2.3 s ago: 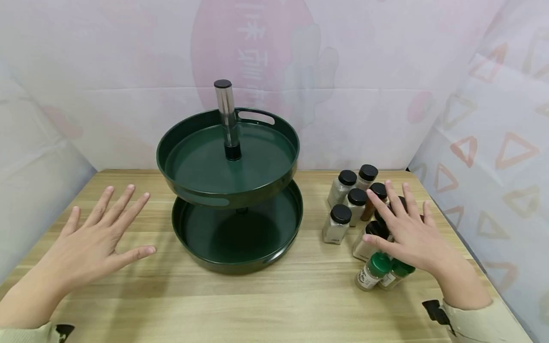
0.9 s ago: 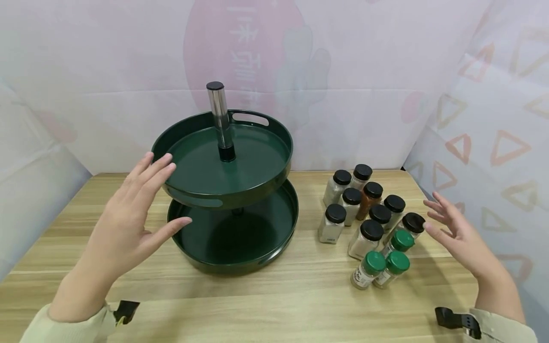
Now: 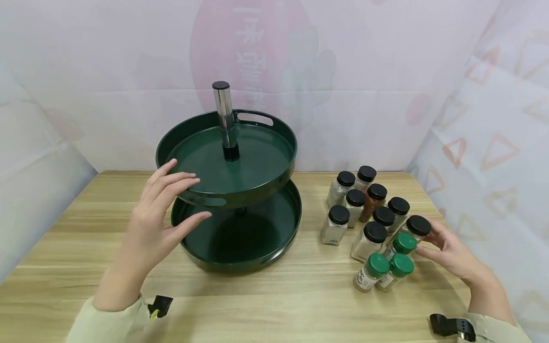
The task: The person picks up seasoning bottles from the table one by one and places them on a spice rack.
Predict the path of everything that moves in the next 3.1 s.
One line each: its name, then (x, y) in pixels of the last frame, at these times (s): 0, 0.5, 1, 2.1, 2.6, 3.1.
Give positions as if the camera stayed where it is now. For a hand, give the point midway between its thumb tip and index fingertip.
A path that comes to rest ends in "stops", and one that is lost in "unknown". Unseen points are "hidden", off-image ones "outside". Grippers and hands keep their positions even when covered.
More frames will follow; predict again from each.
black-capped square jar of brown spice: (412, 232) (411, 231) (412, 231) (425, 219) (422, 201) (389, 176)
right hand: (403, 233) (401, 232) (402, 231) (413, 214) (409, 193) (381, 172)

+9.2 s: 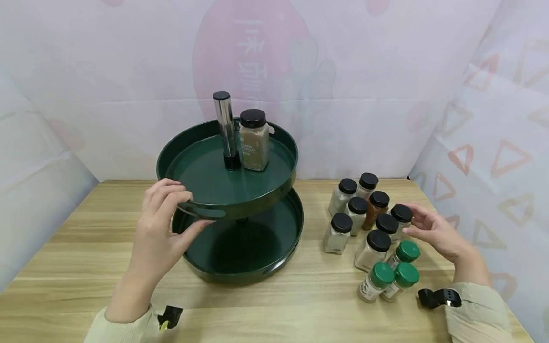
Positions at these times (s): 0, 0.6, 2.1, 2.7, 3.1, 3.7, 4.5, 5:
black-capped square jar of white seasoning: (398, 221) (398, 221) (406, 213) (417, 200) (411, 186) (388, 166) (330, 131) (305, 120)
right hand: (391, 217) (385, 221) (397, 212) (408, 197) (402, 184) (379, 163) (321, 126) (297, 114)

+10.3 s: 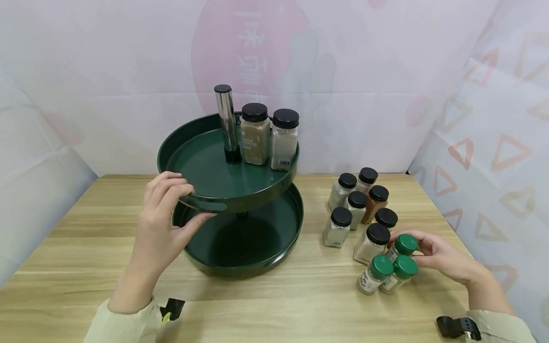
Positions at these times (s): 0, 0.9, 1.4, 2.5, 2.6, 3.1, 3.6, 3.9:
green-capped round seasoning bottle: (401, 250) (403, 247) (408, 240) (407, 211) (403, 207) (376, 187) (346, 167) (331, 155)
right hand: (391, 247) (393, 245) (397, 237) (395, 208) (392, 204) (365, 185) (335, 166) (321, 154)

